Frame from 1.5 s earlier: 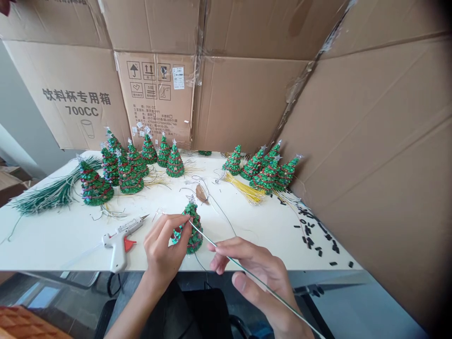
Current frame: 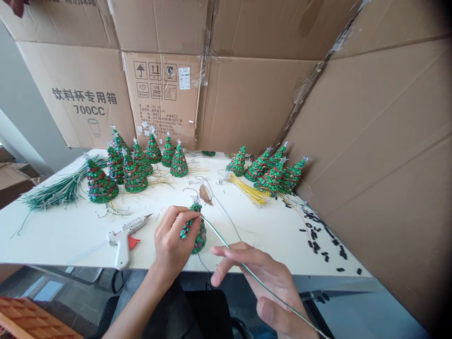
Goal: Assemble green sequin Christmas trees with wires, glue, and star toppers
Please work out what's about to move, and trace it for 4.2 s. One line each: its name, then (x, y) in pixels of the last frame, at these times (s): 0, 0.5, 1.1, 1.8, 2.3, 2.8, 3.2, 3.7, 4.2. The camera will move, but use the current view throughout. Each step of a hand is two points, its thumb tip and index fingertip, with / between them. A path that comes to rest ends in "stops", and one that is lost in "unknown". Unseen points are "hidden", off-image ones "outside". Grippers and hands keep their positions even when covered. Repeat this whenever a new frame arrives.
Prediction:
thin green and white wire: (247, 269) (247, 269) (247, 269) (243, 267) (240, 265) (232, 253) (225, 244) (217, 234) (215, 224)
right hand: (262, 314)/(229, 255) (263, 309)/(228, 261) (263, 312)/(227, 257) (259, 312)/(223, 255) (254, 309)/(223, 257) (255, 304)/(223, 258) (251, 303)/(223, 257) (250, 300)/(221, 255) (246, 296)/(218, 256)

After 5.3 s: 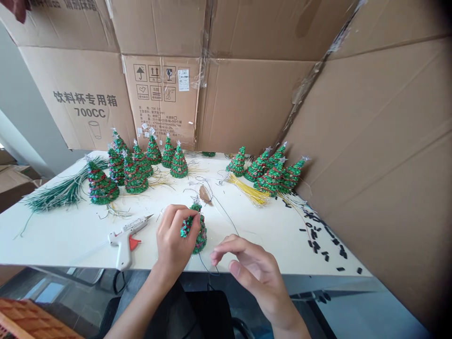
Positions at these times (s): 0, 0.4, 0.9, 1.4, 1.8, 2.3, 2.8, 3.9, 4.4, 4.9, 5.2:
green sequin Christmas tree: (194, 229) (194, 229) (194, 229) (194, 229) (194, 229) (193, 231) (193, 233) (181, 232) stops
left hand: (195, 214)/(196, 216) (193, 216)/(196, 218) (203, 218)/(204, 219) (198, 214)/(198, 217) (203, 217)/(204, 219) (198, 216)/(201, 218) (191, 215)/(195, 217) (182, 214)/(181, 219) (182, 208)/(181, 212) (179, 214)/(180, 214) (182, 212)/(181, 216)
right hand: (230, 262)/(214, 254) (230, 251)/(217, 250) (227, 249)/(215, 248) (227, 249)/(216, 248) (207, 233)/(210, 214) (195, 237)/(197, 219) (194, 239)/(196, 220) (189, 246)/(192, 222) (190, 244)/(192, 222) (190, 244)/(192, 222) (189, 250)/(192, 221)

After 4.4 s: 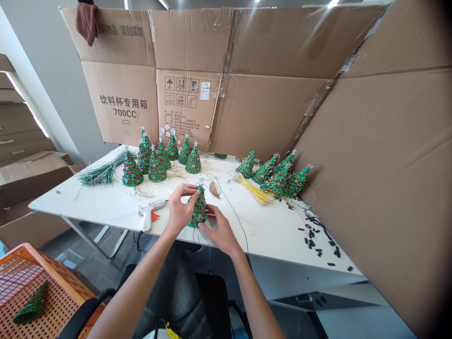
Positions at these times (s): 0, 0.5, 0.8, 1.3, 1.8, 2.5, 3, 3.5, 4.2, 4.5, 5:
left hand: (198, 190)/(196, 194) (195, 194)/(196, 195) (197, 194)/(196, 197) (196, 194)/(195, 196) (198, 198)/(200, 196) (199, 194)/(200, 196) (197, 194)/(198, 196) (198, 196)/(200, 196) (194, 219)/(193, 211) (191, 224)/(192, 217) (189, 235)/(191, 226)
right hand: (200, 223)/(203, 206) (200, 223)/(203, 206) (199, 227)/(203, 205) (207, 216)/(202, 205) (204, 218)/(203, 204) stops

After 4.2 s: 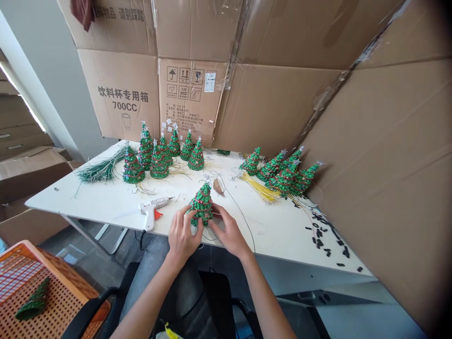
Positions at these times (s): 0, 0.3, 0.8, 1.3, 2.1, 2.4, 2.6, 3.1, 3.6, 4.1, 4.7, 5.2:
left hand: (199, 218)/(198, 210) (196, 224)/(197, 216) (194, 234)/(196, 226) stops

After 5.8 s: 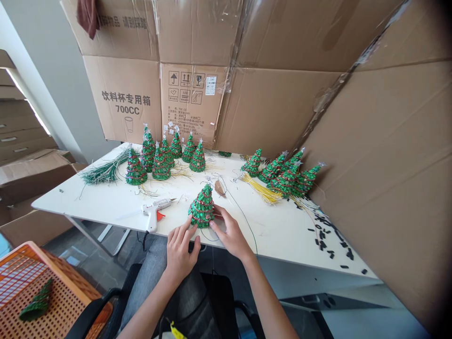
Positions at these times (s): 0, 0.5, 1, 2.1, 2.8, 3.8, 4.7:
thin green and white wire: (245, 217) (245, 217) (245, 217) (245, 216) (236, 220) (236, 224) (225, 224)
right hand: (211, 220)/(210, 204) (211, 220)/(210, 204) (211, 220)/(210, 204) (247, 215)/(248, 219) (232, 205)/(226, 213) (235, 206)/(231, 210) (224, 211)/(223, 219)

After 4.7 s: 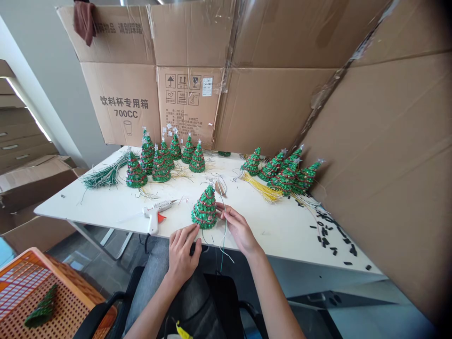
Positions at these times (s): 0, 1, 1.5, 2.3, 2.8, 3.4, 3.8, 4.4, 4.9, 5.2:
left hand: (197, 238)/(201, 227) (197, 238)/(202, 226) (197, 238)/(198, 223) (200, 243)/(201, 225) (199, 243)/(204, 227) (205, 255)/(205, 245) (202, 248)/(203, 247) (198, 245)/(203, 246) stops
right hand: (224, 212)/(223, 219) (229, 212)/(228, 219) (230, 211)/(229, 218) (229, 210)/(229, 216) (226, 211)/(225, 217) (228, 213)/(224, 218) (223, 217)/(220, 222) (233, 212)/(229, 217) (231, 212)/(227, 216) (210, 237)/(211, 233)

